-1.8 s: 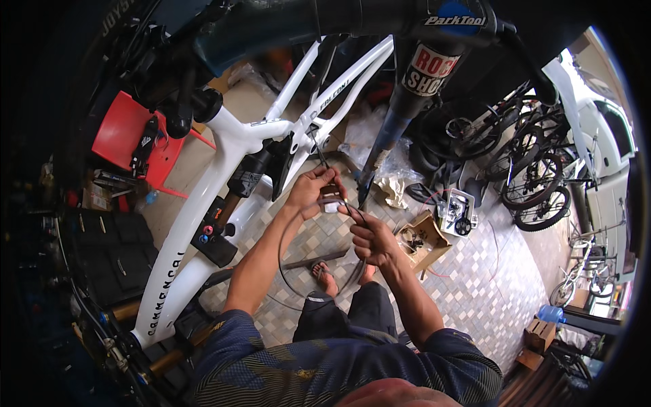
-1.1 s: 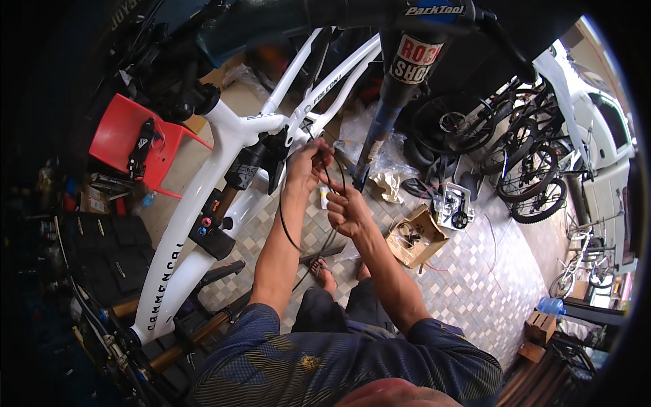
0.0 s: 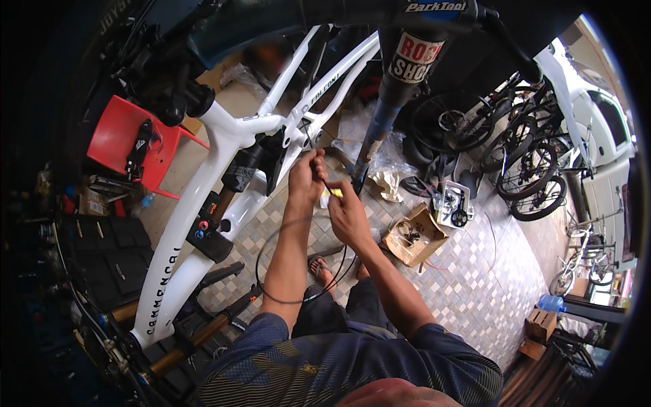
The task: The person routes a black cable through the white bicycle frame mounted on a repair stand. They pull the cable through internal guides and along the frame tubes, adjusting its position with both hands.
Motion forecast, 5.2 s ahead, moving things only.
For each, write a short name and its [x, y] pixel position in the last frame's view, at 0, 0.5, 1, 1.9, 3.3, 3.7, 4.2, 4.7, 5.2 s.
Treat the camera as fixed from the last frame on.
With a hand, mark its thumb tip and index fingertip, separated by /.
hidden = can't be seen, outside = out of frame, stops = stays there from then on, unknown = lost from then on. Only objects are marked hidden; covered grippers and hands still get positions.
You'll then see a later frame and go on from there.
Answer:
black cable housing: [328, 189] [308, 236] [304, 227] [329, 197] [305, 210] [305, 207] [314, 231] [336, 219] [344, 192]
left hand: [312, 149]/[319, 151] [309, 158]/[307, 163] [309, 151]/[309, 156] [314, 153]/[320, 159] [307, 143]/[311, 151] [305, 142]/[308, 150] [316, 178]/[319, 181] [321, 162]/[320, 163] [311, 174]/[320, 178]
right hand: [333, 196]/[331, 187] [333, 212]/[329, 197] [330, 197]/[328, 186] [335, 203]/[328, 193] [333, 188]/[329, 174] [331, 184]/[329, 174] [326, 206]/[331, 186] [341, 210]/[335, 193] [376, 208]/[361, 204]

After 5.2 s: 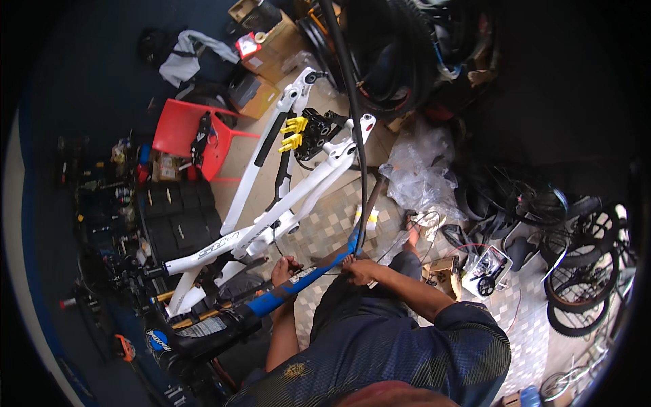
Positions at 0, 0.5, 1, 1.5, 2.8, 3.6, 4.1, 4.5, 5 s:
black cable housing: [317, 268] [321, 282] [289, 264] [337, 304] [327, 280] [258, 303] [254, 337] [270, 341] [256, 346]
left hand: [281, 256]/[292, 258] [269, 252]/[273, 253] unknown
right hand: [350, 283]/[344, 271] [362, 279]/[356, 272] [379, 281]/[372, 273] [398, 287]/[387, 283] [372, 287]/[366, 283] [318, 320]/[319, 310] [266, 310]/[274, 292] [256, 320]/[256, 308] [253, 352]/[253, 340]

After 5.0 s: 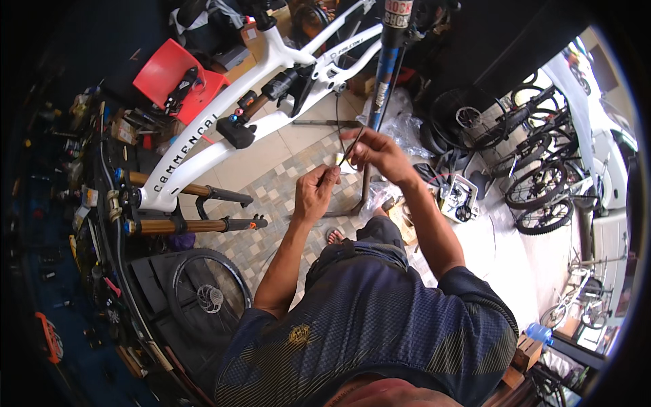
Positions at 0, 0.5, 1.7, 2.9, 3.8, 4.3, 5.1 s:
black cable housing: [346, 155] [360, 175] [368, 184] [353, 150] [355, 99] [355, 96] [348, 96]
left hand: [337, 168]/[336, 179] [347, 185]/[336, 192] [353, 201]/[343, 209] [349, 148]/[357, 151] [343, 82]/[348, 80] [338, 80]/[343, 77] [336, 85]/[342, 83]
right hand: [353, 149]/[343, 143] [381, 167]/[391, 166] [389, 169]/[387, 166] [371, 154]/[367, 150] [366, 113]/[360, 98] [365, 106]/[357, 91] [352, 99]/[351, 97]

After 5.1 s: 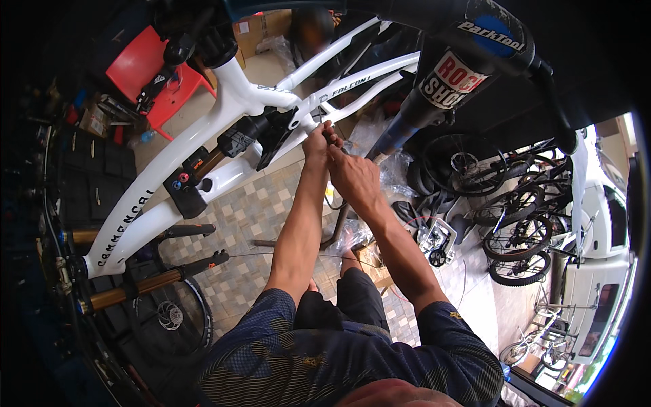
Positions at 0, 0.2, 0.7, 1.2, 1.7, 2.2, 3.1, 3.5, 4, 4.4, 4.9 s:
black cable housing: [334, 146] [328, 142] [328, 135] [329, 124] [327, 121] [351, 137] [339, 122] [326, 127] [326, 136] [336, 117] [325, 173]
left hand: [322, 123]/[330, 122] [319, 123]/[330, 122] [323, 120]/[333, 121] [325, 118]/[333, 121] [326, 113]/[332, 118] [331, 122]/[323, 125] [332, 120]/[327, 120] [312, 136]/[312, 123] [327, 94]/[323, 84] [337, 91]/[330, 87] [344, 88]/[328, 88]
right hand: [337, 161]/[337, 156] [331, 155]/[330, 152] [329, 145]/[332, 145] [333, 134]/[336, 134] [332, 130]/[332, 125] [362, 165]/[361, 146] [348, 142]/[348, 130] [330, 134]/[327, 138] [331, 139]/[328, 140] [342, 123]/[342, 125] [321, 119]/[321, 121]

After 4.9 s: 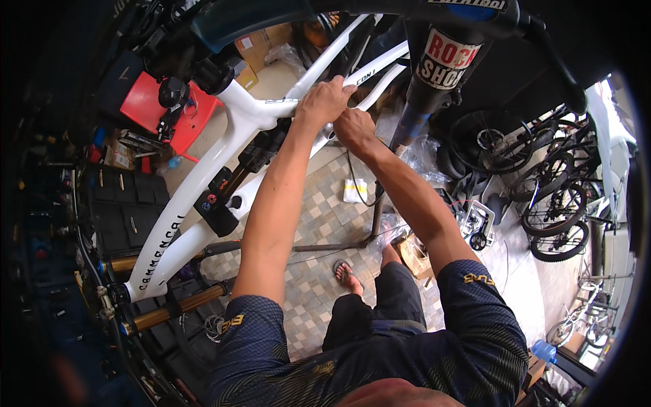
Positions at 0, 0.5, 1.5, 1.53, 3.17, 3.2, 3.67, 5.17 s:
black cable housing: [352, 173] [354, 174] [358, 142] [354, 143] [356, 194] [357, 192] [357, 191] [352, 195]
left hand: [354, 86]/[339, 88] [356, 84]/[341, 88] [345, 131]/[341, 122] [346, 130]/[342, 123] [358, 201]/[369, 209] [356, 203]/[367, 213] [354, 199]/[368, 206] [344, 224]/[342, 211]
right hand: [338, 119]/[339, 122] [342, 116]/[350, 116] [366, 155]/[368, 152] [364, 152]/[365, 148] [339, 141]/[339, 141] [341, 147]/[341, 146] [345, 127]/[345, 130] [346, 131]/[344, 131]

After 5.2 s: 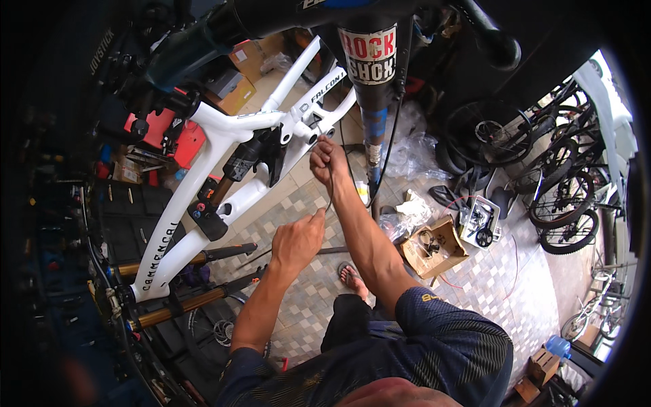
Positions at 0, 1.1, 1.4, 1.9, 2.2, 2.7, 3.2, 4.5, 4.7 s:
black cable housing: [331, 198] [343, 234] [351, 231] [350, 259] [368, 299] [384, 205] [373, 242] [372, 235] [366, 231]
left hand: [321, 227]/[319, 215] [327, 277]/[330, 258] [335, 263]/[338, 249] [329, 190]/[338, 189] [401, 219]/[409, 218] [342, 177]/[360, 177] [340, 170]/[348, 182] [320, 154]/[315, 161] [322, 148]/[318, 155]
right hand: [323, 137]/[321, 137] [319, 126]/[314, 126] [325, 141]/[316, 145] [390, 318]/[379, 351] [391, 315]/[379, 289] [401, 217]/[411, 221] [397, 270]/[402, 288] [406, 277]/[420, 283] [393, 278]/[407, 279]

